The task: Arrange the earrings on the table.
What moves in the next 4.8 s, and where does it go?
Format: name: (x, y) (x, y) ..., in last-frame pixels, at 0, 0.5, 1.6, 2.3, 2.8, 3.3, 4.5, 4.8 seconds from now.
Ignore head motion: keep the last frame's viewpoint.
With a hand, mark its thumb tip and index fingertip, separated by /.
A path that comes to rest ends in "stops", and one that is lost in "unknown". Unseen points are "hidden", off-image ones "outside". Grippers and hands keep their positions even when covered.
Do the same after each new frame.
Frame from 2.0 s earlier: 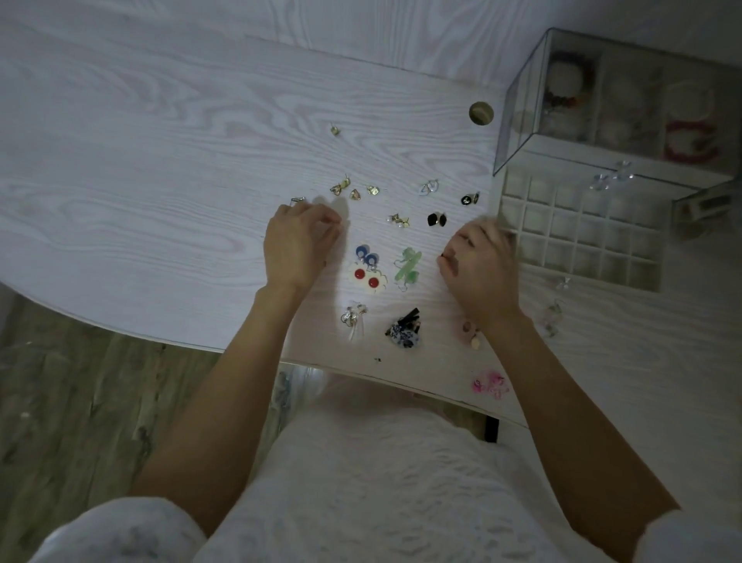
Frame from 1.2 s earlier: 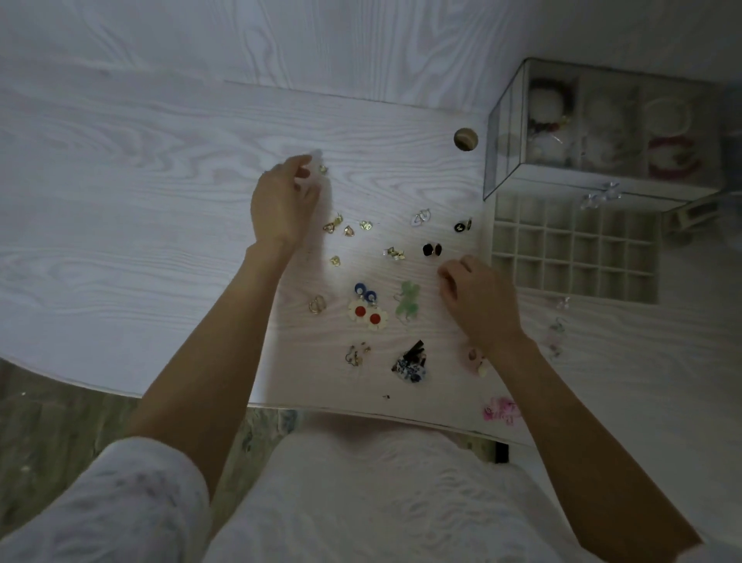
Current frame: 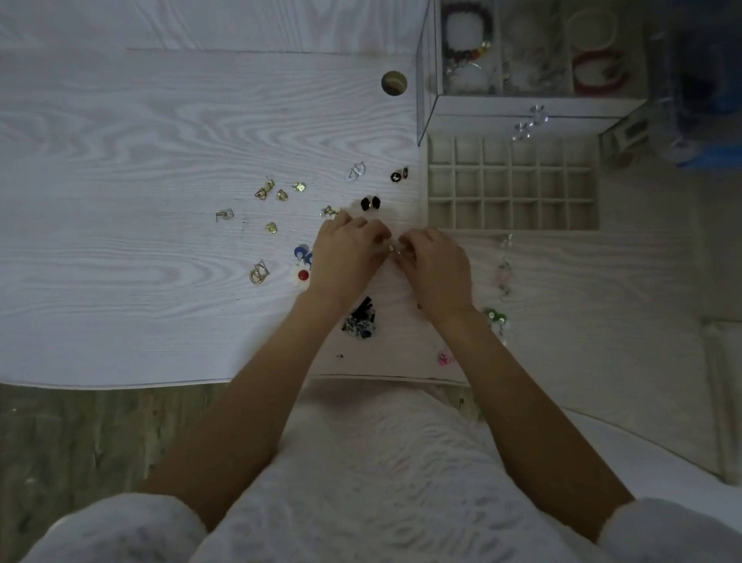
yellow-gold heart earring: (299, 186) (299, 186) (299, 184) (301, 177) (322, 162) stops
yellow-gold heart earring: (269, 185) (269, 185) (269, 185) (289, 169) (303, 159) (312, 162) stops
rose-gold stud earring: (261, 194) (261, 194) (261, 194) hidden hidden hidden (282, 185) (281, 183)
left hand: (384, 253)/(380, 245) (395, 248)/(393, 247) (260, 231)/(266, 232) (269, 175)/(273, 171) (288, 158)/(294, 147) (276, 164)/(284, 156) (271, 178)/(280, 180) (208, 204)/(221, 186)
right hand: (397, 248)/(404, 244) (406, 246)/(409, 249) (302, 184)/(296, 182) (301, 177)/(297, 172) (349, 160)/(332, 146) (338, 157)/(326, 142) (294, 184)/(288, 176) (299, 188)/(288, 176)

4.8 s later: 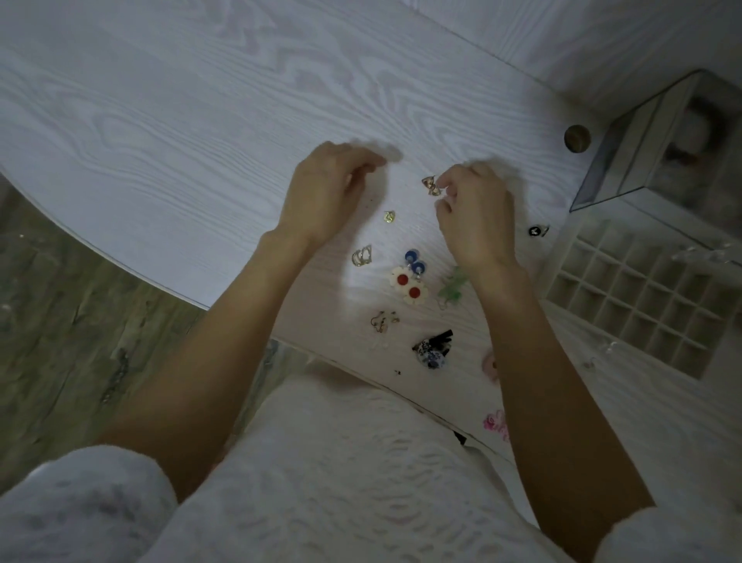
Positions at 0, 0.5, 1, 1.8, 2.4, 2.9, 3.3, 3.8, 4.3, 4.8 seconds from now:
square gold earring: (390, 216) (386, 211) (384, 211) (390, 209) (390, 209) (385, 214) (404, 199) (393, 212) (391, 213) hidden
small silvery square earring: hidden (368, 189) (367, 198) (369, 200) (374, 204) (378, 207) (378, 206) (382, 204) (387, 208) (384, 211)
left hand: (357, 170)/(376, 158) (358, 195)/(361, 182) (361, 201)/(361, 192) (358, 205)/(360, 195) (373, 201)/(373, 195) (373, 211)/(376, 200) (376, 210)/(377, 202) (380, 206)/(380, 199) (378, 210)/(385, 202) (432, 255)/(429, 246)
right hand: (445, 196)/(439, 179) (388, 208)/(390, 202) (389, 199)/(388, 198) (407, 204)/(402, 195) (405, 210)/(398, 197) (393, 208)/(395, 214) (411, 195)/(412, 202) (407, 205)/(411, 200) (397, 220)/(391, 194) (458, 272)/(447, 259)

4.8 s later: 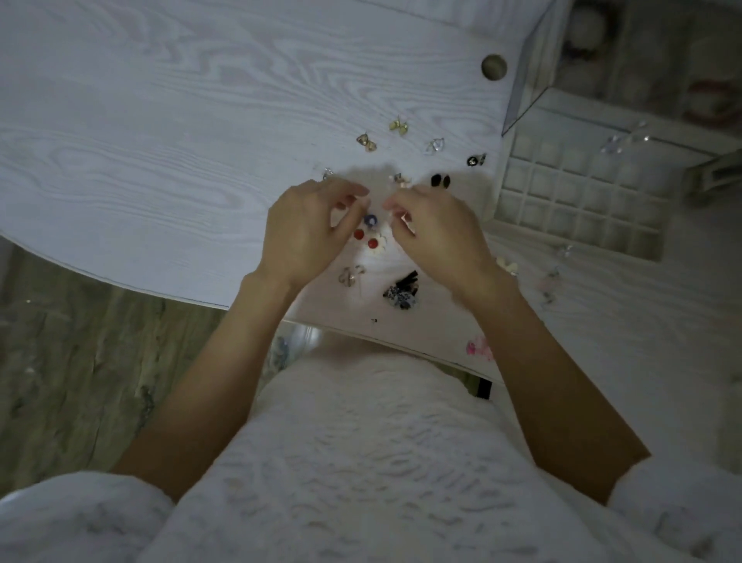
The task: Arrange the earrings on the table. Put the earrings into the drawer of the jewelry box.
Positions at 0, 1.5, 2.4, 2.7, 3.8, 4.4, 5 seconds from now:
pink ring earring with cream heart: hidden (523, 215) (507, 203) stops
pink ring earring with cream heart: hidden (557, 228) (510, 205) stops
green and white flower earring: hidden (537, 331) (537, 331) (537, 331) (544, 220) (533, 215) (533, 215)
green and white flower earring: hidden (553, 340) (553, 340) (553, 340) (585, 286) (546, 211) (537, 218)
translucent pale pink earring: hidden hidden (565, 285) (565, 285) hidden hidden (550, 286)
left hand: (364, 193)/(365, 190) (513, 207)/(517, 203) (515, 253)/(508, 236) (519, 344)/(535, 306) (539, 227)/(544, 208) (504, 228)/(509, 207) (541, 292)/(559, 273)
right hand: (397, 208)/(388, 201) (562, 230)/(558, 230) (588, 298)/(582, 280) (523, 346)/(543, 313) (576, 290)/(585, 282) (556, 217)/(552, 206) (551, 298)/(568, 292)

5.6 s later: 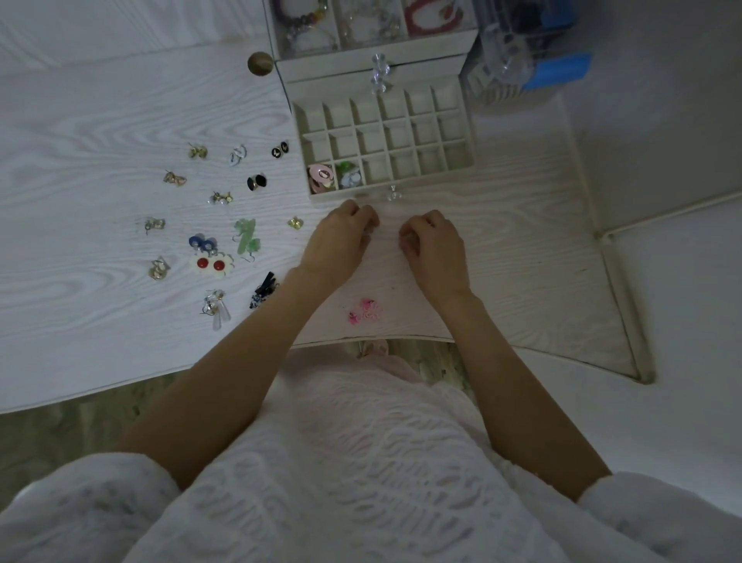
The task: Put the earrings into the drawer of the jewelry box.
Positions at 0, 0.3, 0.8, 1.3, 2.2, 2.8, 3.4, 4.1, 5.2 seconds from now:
translucent pale pink earring: (373, 229) (371, 218) (371, 174) stops
translucent pale pink earring: (405, 236) (411, 232) (414, 188) (378, 171) stops
dusty pink drop earring with cream top: (319, 259) (319, 259) (319, 259) (319, 259) (322, 254) (348, 212) (403, 161) stops
dusty pink drop earring with cream top: (329, 275) (329, 275) (329, 275) (329, 275) (339, 267) (385, 238) (438, 142) (406, 166) (406, 166)
bright pink earring: (355, 316) (355, 316) (355, 316) (355, 316) (355, 316) (355, 316) (355, 316) (355, 316) (374, 251)
bright pink earring: (369, 306) (369, 306) (369, 306) (369, 306) (369, 306) (369, 306) (369, 306) (369, 306) (416, 234)
left hand: (363, 231)/(371, 221) (365, 222)/(368, 218) (376, 175)/(378, 160) (321, 256)/(320, 235) (324, 254)/(323, 250) (350, 212)/(352, 204) (404, 165)/(394, 159) (367, 192)/(364, 177) (376, 257)/(370, 256)
right hand: (407, 240)/(405, 236) (408, 233)/(408, 229) (415, 187)/(414, 185) (379, 210)/(371, 202) (333, 265)/(337, 247) (385, 233)/(386, 224) (440, 136)/(441, 139) (419, 180)/(408, 169) (403, 242)/(407, 223)

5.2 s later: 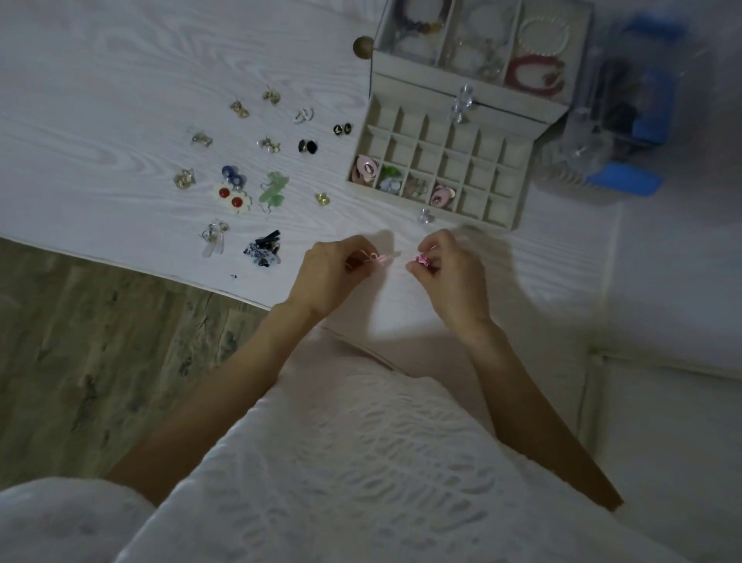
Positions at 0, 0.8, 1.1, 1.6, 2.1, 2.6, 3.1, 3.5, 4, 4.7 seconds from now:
bright pink earring: (378, 258) (466, 203) stops
bright pink earring: (422, 261) (475, 202) stops
black ribbon bow earring: (257, 250) (257, 250) (257, 250) (257, 250) (278, 239) (308, 237) (353, 234) (496, 201) (502, 214) (494, 209)
black ribbon bow earring: (269, 250) (269, 250) (269, 250) (269, 250) (322, 251) (342, 251) (404, 249) (518, 230) (537, 214) (514, 205)
left hand: (377, 263)/(372, 260) (451, 214)/(455, 210) (444, 218)/(451, 215) (242, 249)/(249, 222) (277, 249)/(278, 237) (311, 240)/(304, 230) (355, 236)/(354, 229) (497, 204)/(501, 195) (499, 214)/(511, 209) (479, 211)/(475, 204)
right hand: (408, 262)/(420, 248) (478, 197)/(478, 193) (480, 201)/(476, 200) (291, 259)/(291, 241) (324, 254)/(322, 246) (348, 253)/(344, 233) (414, 246)/(411, 248) (527, 229)/(527, 228) (544, 210)/(542, 210) (502, 208)/(516, 189)

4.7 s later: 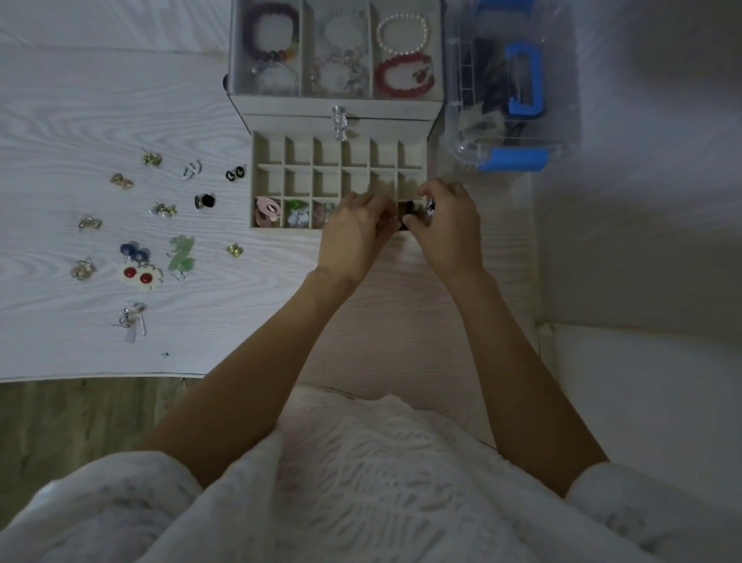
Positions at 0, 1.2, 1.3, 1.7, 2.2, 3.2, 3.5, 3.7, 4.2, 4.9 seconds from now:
black ribbon bow earring: (422, 208) (410, 212) stops
light green dangling earring: (181, 246) (181, 246) (181, 246) (181, 246) (181, 246) (206, 241) (200, 227) (223, 178) (268, 176) (268, 184)
light green dangling earring: (181, 263) (181, 263) (181, 263) (181, 263) (181, 263) (201, 272) (198, 257) (190, 252) (239, 174) (259, 183)
left hand: (391, 223)/(385, 217) (389, 210)/(388, 212) (391, 213)/(392, 218) (379, 234)/(384, 231) (188, 282)/(181, 268) (189, 290)/(181, 289) (185, 262)/(184, 259) (185, 253)/(190, 242) (233, 178)/(236, 164) (247, 185)/(256, 176)
right hand: (411, 214)/(420, 192) (412, 214)/(411, 203) (419, 215)/(420, 202) (423, 228)/(416, 214) (241, 266)/(229, 262) (205, 227)/(206, 226) (204, 214)/(207, 215) (232, 174)/(231, 168) (282, 184)/(273, 162) (276, 190)/(275, 185)

